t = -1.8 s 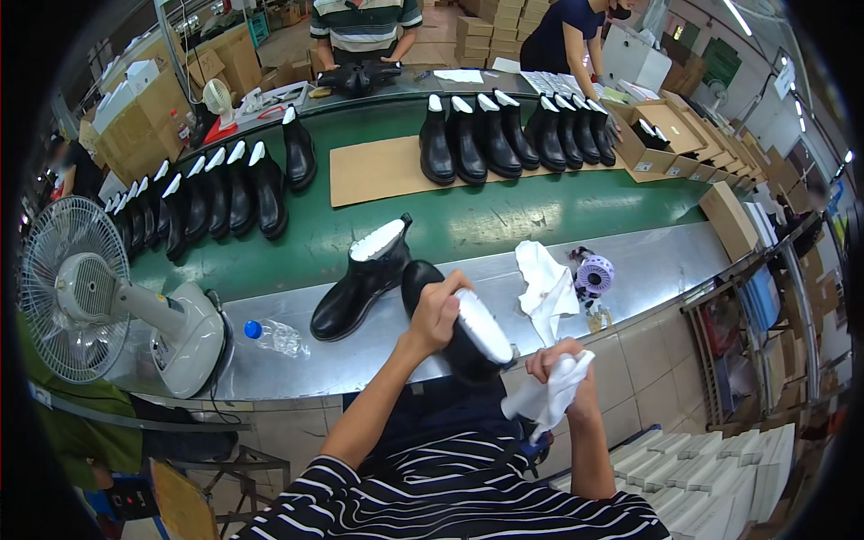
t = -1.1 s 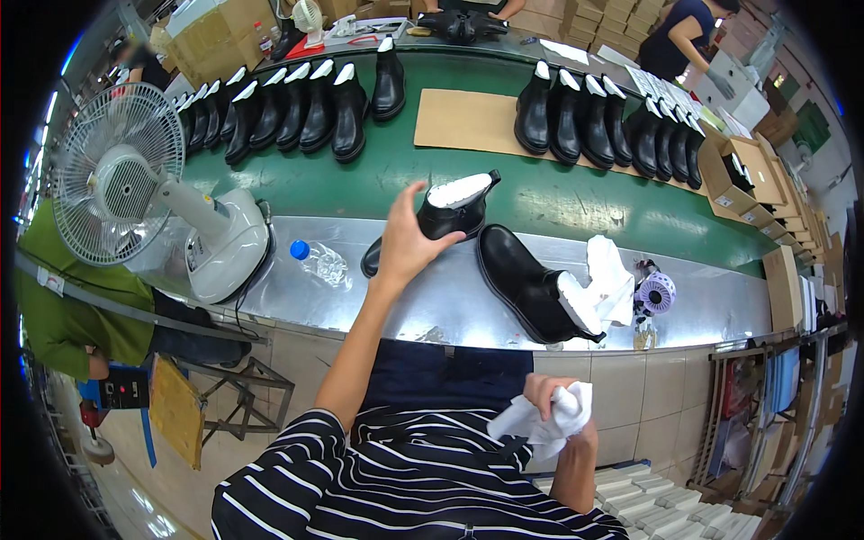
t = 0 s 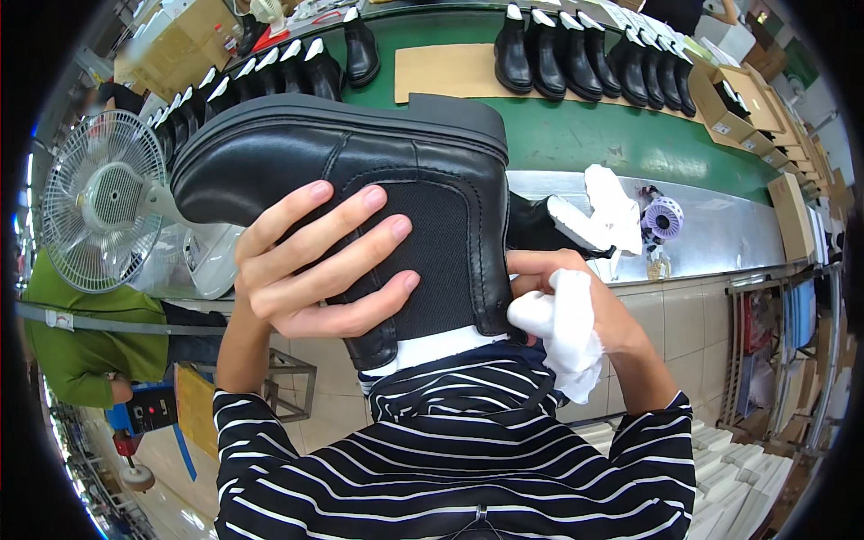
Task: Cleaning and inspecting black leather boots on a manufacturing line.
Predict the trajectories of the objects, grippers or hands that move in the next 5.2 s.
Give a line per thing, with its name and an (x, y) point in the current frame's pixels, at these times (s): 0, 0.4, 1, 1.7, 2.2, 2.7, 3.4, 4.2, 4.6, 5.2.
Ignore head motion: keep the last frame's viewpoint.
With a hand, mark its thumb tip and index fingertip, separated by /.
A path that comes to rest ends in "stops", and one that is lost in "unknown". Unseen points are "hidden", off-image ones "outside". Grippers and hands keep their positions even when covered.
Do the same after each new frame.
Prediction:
black leather ankle boot: (371, 209) (368, 208) (394, 198) (430, 203) (430, 218) (428, 214) (423, 226) (386, 200) (404, 203) (455, 192)
white wiping cloth: (567, 331) (549, 328) (564, 326) (563, 282) (472, 276) (462, 262) (469, 284) (474, 315) (450, 315) (468, 302)
left hand: (384, 266)/(411, 282) (385, 266)/(411, 281) (408, 254)/(432, 265) (439, 228)/(403, 181) (447, 245)/(415, 203) (442, 242)/(412, 204) (429, 253)/(399, 203) (384, 235)/(383, 198) (390, 234)/(379, 196) (452, 224)/(425, 165)
right hand: (517, 332)/(484, 284) (502, 332)/(479, 294) (515, 307)/(484, 282) (539, 233)/(561, 120) (454, 236)/(499, 134) (448, 239)/(488, 131) (442, 255)/(483, 148) (441, 294)/(439, 246) (429, 302)/(415, 267) (447, 275)/(446, 236)

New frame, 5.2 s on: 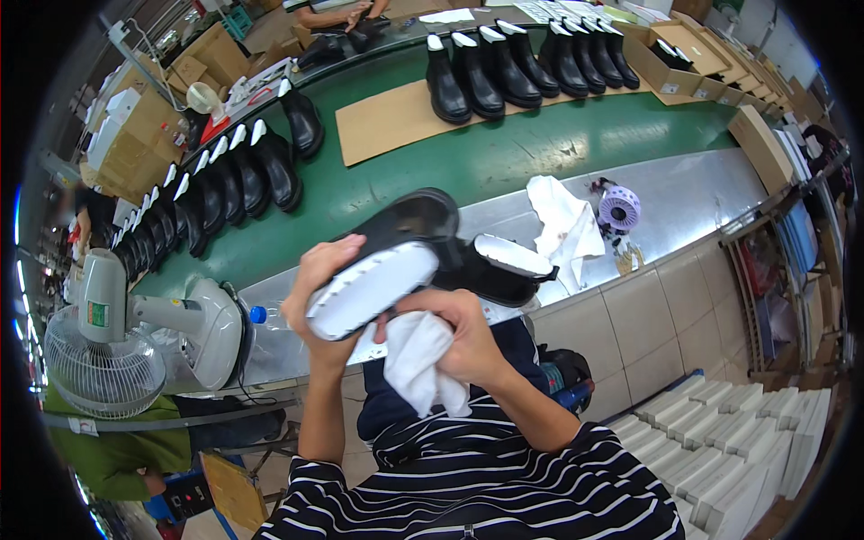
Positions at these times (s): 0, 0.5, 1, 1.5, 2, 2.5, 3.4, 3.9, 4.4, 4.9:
black leather ankle boot: (494, 273) (494, 273) (494, 273) (494, 273) (500, 264) (393, 124) (372, 119) (379, 115) stops
black leather ankle boot: (385, 263) (460, 236) (491, 183) (493, 212) (488, 213) (341, 120) (333, 135) (341, 127) stops
white wiping cloth: (421, 362) (483, 336) (574, 365) (574, 392) (550, 350) (494, 301) (484, 294) (487, 295) (485, 292) (486, 300)
left hand: (389, 295)/(350, 247) (461, 264)/(441, 208) (487, 203)/(493, 158) (471, 219)/(460, 204) (487, 271)/(497, 234) (387, 89)/(366, 103) (355, 89)/(338, 105) (374, 88)/(351, 94) (370, 86)/(344, 89) (321, 108)/(289, 109)
right hand: (396, 342)/(385, 307) (465, 287)/(455, 282) (582, 356)/(580, 337) (588, 346)/(572, 360) (567, 304)/(550, 316) (483, 276)/(481, 281) (476, 265)/(476, 268) (481, 267)/(479, 267) (478, 260)/(479, 269) (475, 270)/(475, 270)

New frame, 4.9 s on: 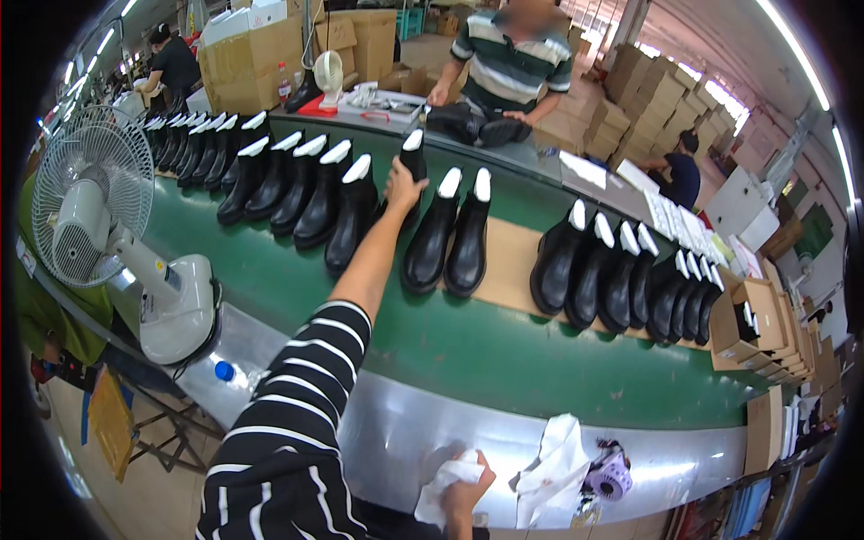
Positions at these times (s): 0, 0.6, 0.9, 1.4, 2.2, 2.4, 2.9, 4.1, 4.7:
black leather ankle boot: (409, 175) (391, 197) (394, 203) (404, 204) (366, 412) (364, 439) (328, 501) (295, 514) (288, 506)
black leather ankle boot: (351, 216) (351, 216) (349, 223) (360, 210) (314, 350) (320, 383) (341, 392) stops
white wiping cloth: (447, 489) (444, 474) (445, 474) (446, 473) (452, 473) (454, 473) outside outside outside
left hand: (425, 182)/(396, 157) (402, 206)/(377, 180) (398, 204)/(371, 195) (417, 186)/(382, 177) (367, 388)/(350, 339) (366, 431)/(360, 390) (321, 508)/(310, 469) (288, 524)/(282, 478) (284, 515)/(282, 473)
right hand: (456, 458)/(455, 457) (459, 447)/(456, 447) (463, 448)/(459, 448) (459, 449)/(458, 448) (482, 438)/(469, 442) (491, 438)/(477, 441) outside/(392, 501) (330, 529)/(335, 488) (323, 527)/(321, 482)

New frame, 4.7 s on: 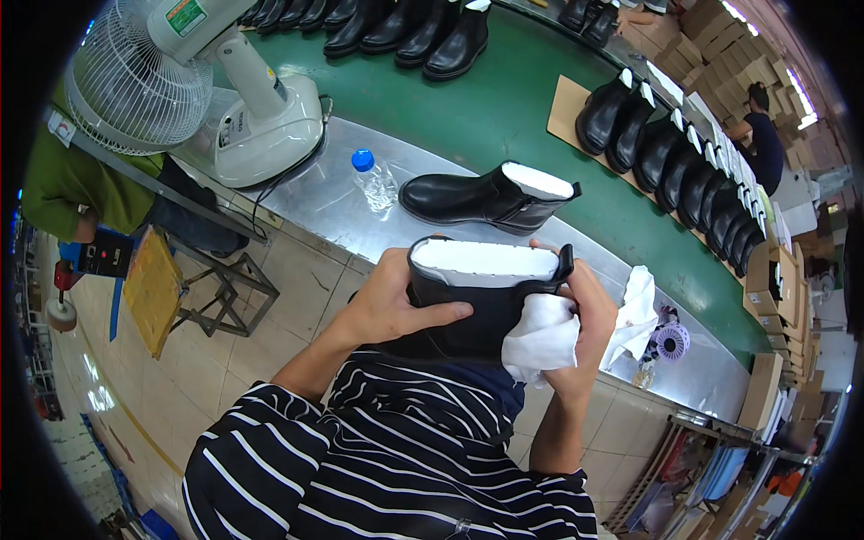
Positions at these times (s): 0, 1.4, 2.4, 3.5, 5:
black leather ankle boot: (473, 300) (432, 379) (430, 363) (502, 357) (568, 337)
white wiping cloth: (540, 337) (503, 396) (507, 384) (505, 403) (569, 402)
right hand: (522, 316)/(542, 252) (480, 377)/(478, 313) (488, 355)/(481, 301) (488, 397)/(477, 371) (586, 369)/(582, 350)

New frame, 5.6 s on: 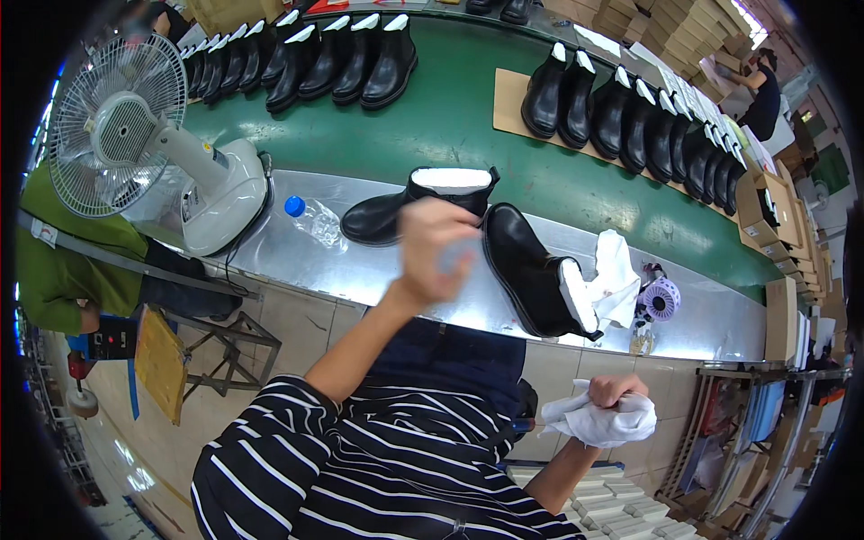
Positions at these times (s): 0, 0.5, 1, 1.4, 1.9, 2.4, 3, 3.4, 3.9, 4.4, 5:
black leather ankle boot: (412, 202) (433, 231) (406, 250) (405, 255) (404, 251) (412, 250) (412, 274) (411, 266) (465, 258) (486, 271) (489, 265)
white wiping cloth: (598, 418) (548, 384) (534, 389) (527, 395) (522, 392) (529, 399) (568, 404) (552, 399) (542, 379) (528, 332) (508, 350)
left hand: (487, 255)/(474, 216) (437, 254)/(447, 241) (401, 346)/(425, 362) (401, 345)/(420, 364) (394, 340)/(417, 359) (394, 355)/(414, 369) (376, 361)/(413, 379) (386, 350)/(418, 366) (475, 279)/(442, 202) (493, 295)/(461, 228) (491, 295)/(464, 230)
right hand: (637, 399)/(607, 402) (523, 341)/(495, 331) (489, 388)/(476, 348) (491, 406)/(484, 338) (497, 397)/(483, 336) (496, 413)/(481, 349) (511, 390)/(504, 358) (502, 394)/(500, 337) (531, 303)/(601, 208) (500, 279)/(593, 176) (499, 286)/(594, 187)

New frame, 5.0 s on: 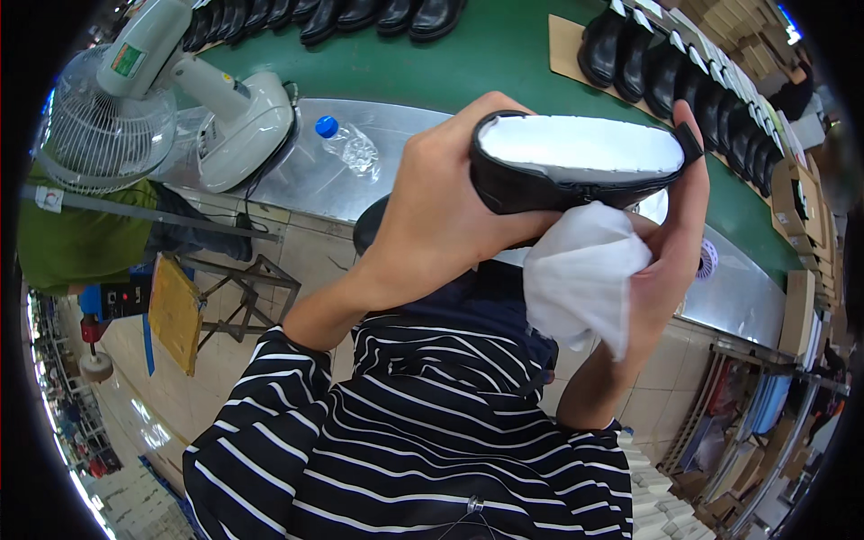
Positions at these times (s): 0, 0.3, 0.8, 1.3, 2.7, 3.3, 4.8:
black leather ankle boot: (567, 175) (492, 176) (495, 159) (474, 164) (499, 146) (485, 163) (513, 159)
white wiping cloth: (585, 277) (611, 254) (355, 140) (337, 158) (385, 233) (329, 171) (542, 257)
clear plastic bottle with blue cap: (350, 146) (350, 146) hidden hidden (242, 98) hidden (347, 123)
left hand: (560, 214)/(537, 136) (514, 191)/(485, 143) (501, 176)/(477, 146) (493, 177)/(462, 144) (504, 177)/(480, 141) (498, 174)/(473, 140) (504, 199)/(496, 111)
right hand: (582, 198)/(678, 109) (613, 195)/(627, 158) (333, 124)/(343, 92) (329, 140)/(336, 125) (340, 161)/(330, 125) (307, 131)/(313, 123) (503, 235)/(520, 188)

